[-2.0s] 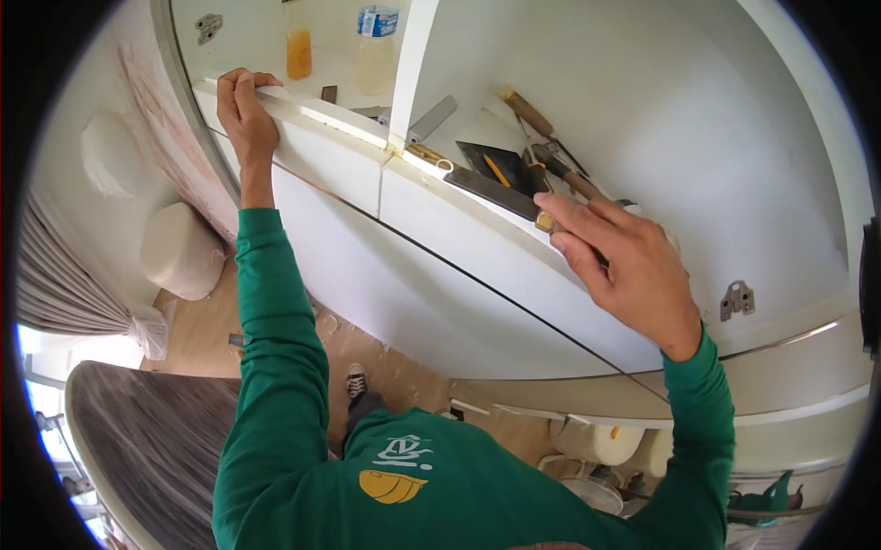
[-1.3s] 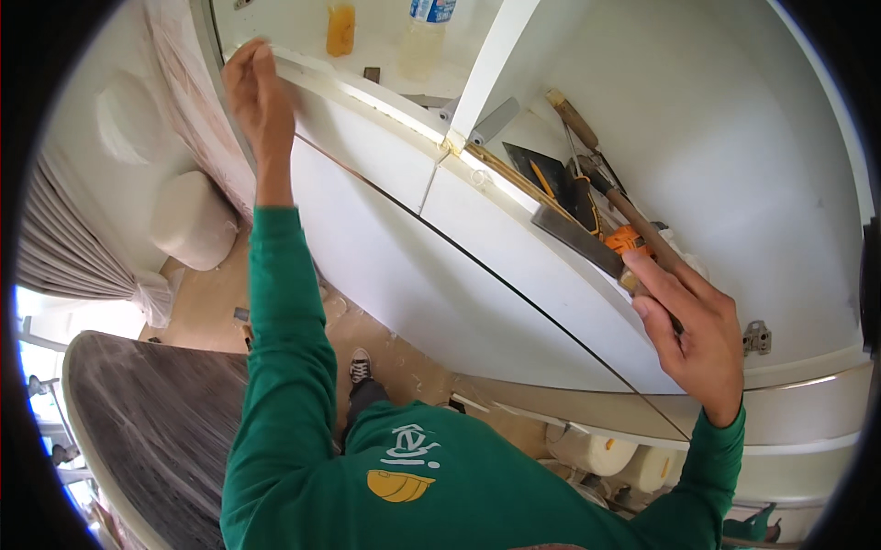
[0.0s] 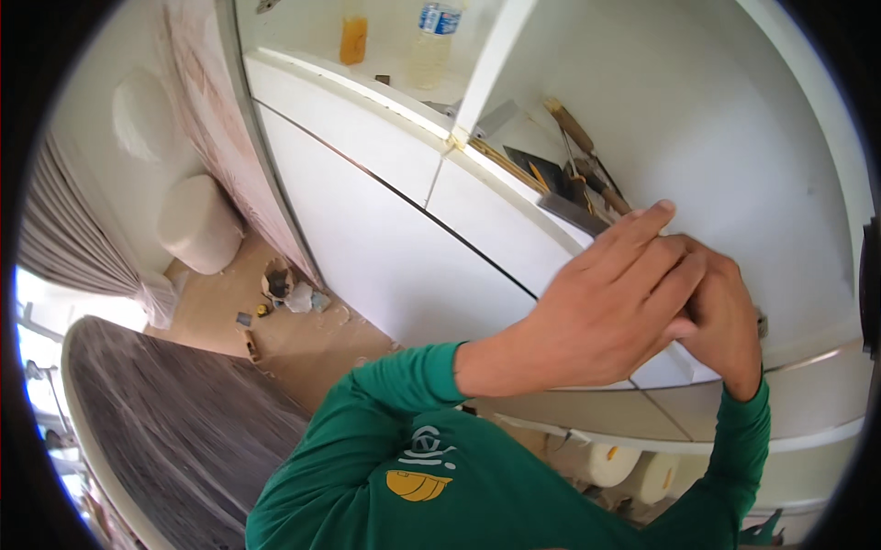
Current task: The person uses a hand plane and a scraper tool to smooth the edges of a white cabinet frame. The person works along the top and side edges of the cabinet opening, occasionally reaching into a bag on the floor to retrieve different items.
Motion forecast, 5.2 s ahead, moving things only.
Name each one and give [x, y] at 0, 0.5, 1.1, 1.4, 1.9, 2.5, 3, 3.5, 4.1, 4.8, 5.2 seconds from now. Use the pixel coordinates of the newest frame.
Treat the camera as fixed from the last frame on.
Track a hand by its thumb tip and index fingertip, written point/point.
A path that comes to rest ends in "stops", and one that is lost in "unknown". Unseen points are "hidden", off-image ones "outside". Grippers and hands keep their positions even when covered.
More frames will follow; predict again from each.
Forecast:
wide chisel with wooden handle: [600, 228] [608, 232] [583, 223] [548, 196] [602, 234] [584, 228] [572, 224] [554, 211] [559, 205] [588, 230] [564, 219]
left hand: [675, 330]/[682, 250] [690, 282]/[635, 240] [661, 278]/[606, 239] [638, 248]/[585, 217] [691, 271]/[633, 238] [662, 274]/[618, 236] [647, 269]/[603, 237] [630, 269]/[582, 232] [639, 265]/[585, 227] [653, 271]/[609, 237] [649, 270]/[597, 229]
right hand: [656, 291]/[651, 255] [658, 292]/[651, 270] [630, 283]/[622, 274] [605, 265]/[597, 253] [664, 288]/[660, 274] [631, 291]/[623, 276] [617, 288]/[608, 272] [594, 281]/[586, 262] [606, 272]/[598, 256] [627, 289]/[617, 273] [613, 283]/[606, 264]

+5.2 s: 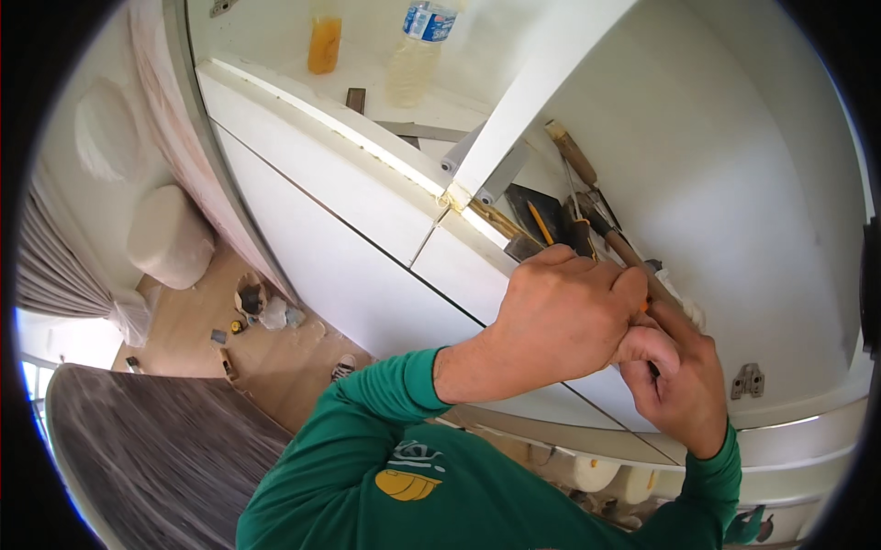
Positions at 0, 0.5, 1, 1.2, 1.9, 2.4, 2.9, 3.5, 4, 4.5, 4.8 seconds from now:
wide chisel with wooden handle: [573, 286] [554, 271] [532, 248] [550, 270] [659, 412] [637, 434] [607, 437] [575, 309] [567, 302] [572, 300] [566, 292]
left hand: [662, 350]/[611, 303] [642, 338]/[587, 294] [626, 320]/[565, 275] [641, 356]/[598, 294] [454, 269]/[451, 207] [452, 255]/[471, 206] [403, 195]/[410, 132] [261, 64]/[310, 59] [251, 82]/[296, 46] [249, 83]/[295, 40] [249, 84]/[295, 37]
right hand: [620, 354]/[617, 340] [599, 340]/[593, 325] [580, 319]/[575, 305] [609, 336]/[602, 315] [668, 443]/[666, 392] [641, 471]/[644, 416] [596, 468]/[627, 426] [597, 352]/[588, 297] [594, 349]/[582, 294] [596, 348]/[584, 290] [593, 340]/[580, 282]

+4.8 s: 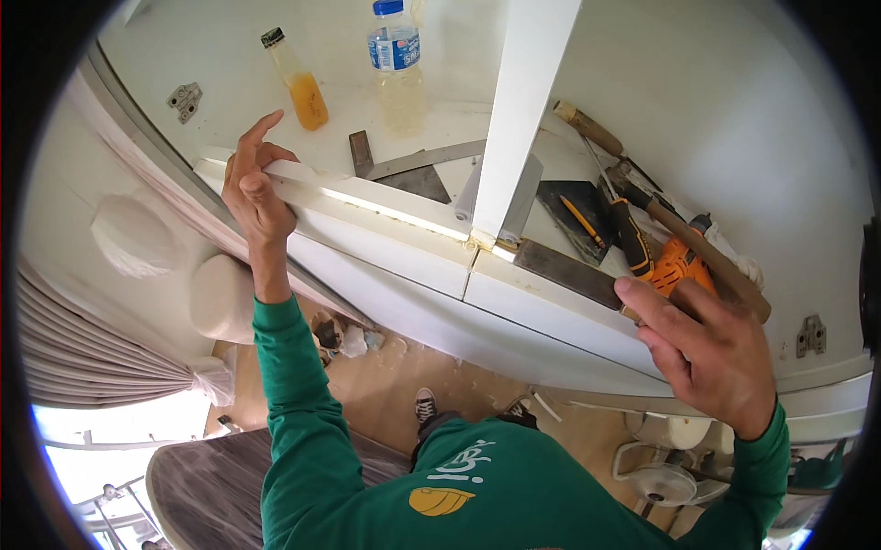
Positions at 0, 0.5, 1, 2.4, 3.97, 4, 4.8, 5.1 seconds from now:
wide chisel with wooden handle: [613, 294] [613, 293] [603, 290] [685, 436] [599, 433] [593, 436] [714, 440] [716, 340]
left hand: [248, 187]/[273, 111] [243, 185]/[275, 111] [246, 187]/[266, 107] [542, 357]/[584, 303] [527, 337]/[578, 290] [521, 335]/[571, 287] [618, 365]/[644, 298] [608, 333]/[560, 247]
right hand: [648, 334]/[623, 285] [655, 336]/[626, 283] [641, 332]/[608, 275] [671, 460]/[692, 429] [595, 446]/[581, 431] [592, 444]/[575, 431] [698, 447]/[736, 401] [717, 367]/[717, 308]

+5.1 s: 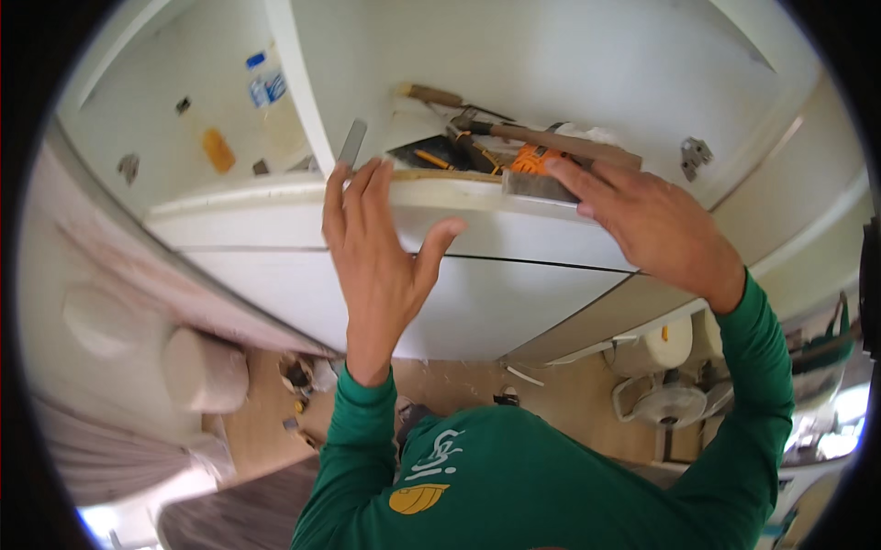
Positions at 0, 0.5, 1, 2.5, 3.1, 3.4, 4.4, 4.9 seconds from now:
wide chisel with wooden handle: [571, 190] [563, 182] [557, 185] [538, 179] [539, 182] [536, 181] [581, 317] [391, 272]
left hand: [461, 219]/[389, 167] [421, 208]/[332, 178] [240, 151]/[268, 168] [232, 158]/[248, 154] [516, 197]/[435, 173] [518, 195]/[446, 177] [455, 194]/[443, 156] [348, 322]/[345, 309]
right hand: [591, 214]/[554, 162] [579, 188]/[537, 164] [576, 193]/[530, 169] [556, 186]/[512, 166] [545, 192]/[562, 181] [545, 191]/[561, 181] [595, 299]/[578, 293] [415, 244]/[387, 255]

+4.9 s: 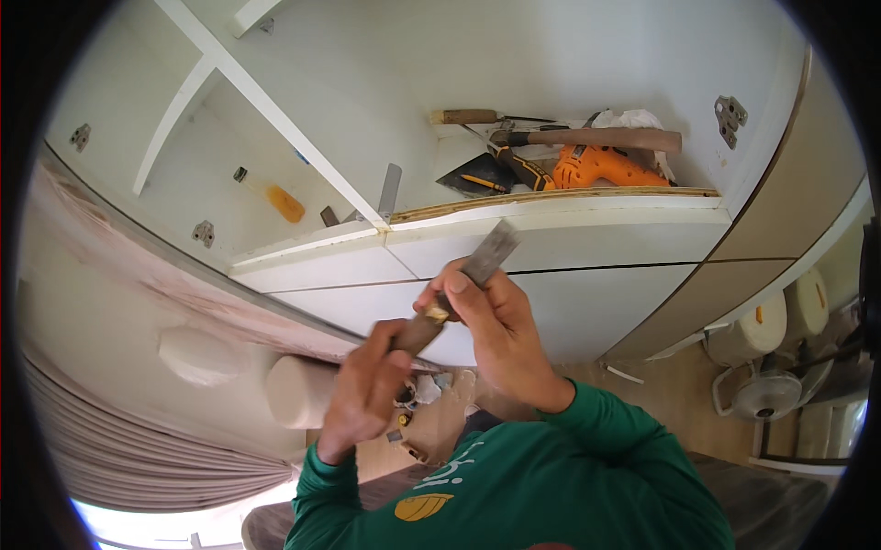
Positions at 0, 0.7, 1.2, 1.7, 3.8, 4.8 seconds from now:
wide chisel with wooden handle: [443, 302] [490, 364] [566, 439] [534, 160] hidden hidden
left hand: [411, 350]/[411, 338] [436, 367]/[447, 348] [411, 353]/[409, 304] [249, 212]/[249, 193] [770, 472]/[787, 473] [768, 549]/[769, 546]
right hand: [454, 277]/[435, 288] [478, 364]/[489, 331] [544, 439]/[567, 412] [541, 170]/[542, 153] unknown

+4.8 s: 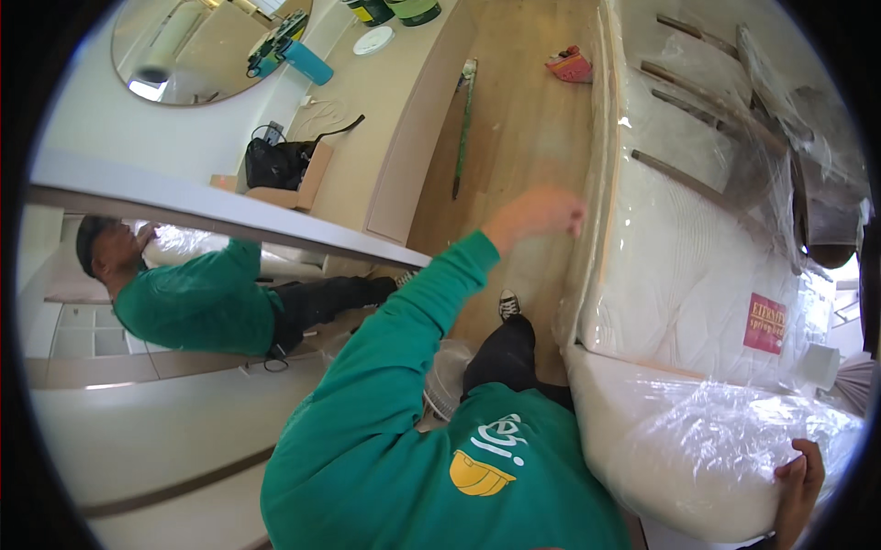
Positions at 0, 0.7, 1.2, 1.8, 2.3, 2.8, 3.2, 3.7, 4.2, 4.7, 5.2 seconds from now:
pink bag of tools: [570, 66] [570, 66] [570, 66] [570, 66] [570, 66] [570, 66] [581, 83] [584, 90] [584, 81] [582, 83] [585, 89]
left hand: [579, 228]/[572, 228] [506, 235]/[514, 227] [524, 79]/[527, 68] [536, 56]/[533, 54] [529, 39]/[521, 40] [538, 62]/[527, 66] [528, 54]/[520, 57] [529, 50]/[522, 54] stops
right hand: [797, 458]/[795, 445] [745, 365]/[753, 360] [567, 59]/[577, 66] [584, 7]/[598, 13] [579, 28]/[586, 35] [572, 52]/[574, 56] [591, 80]/[593, 83] [584, 102]/[587, 108] [597, 73]/[601, 76] [590, 79]/[591, 72] [604, 88]/[601, 91]

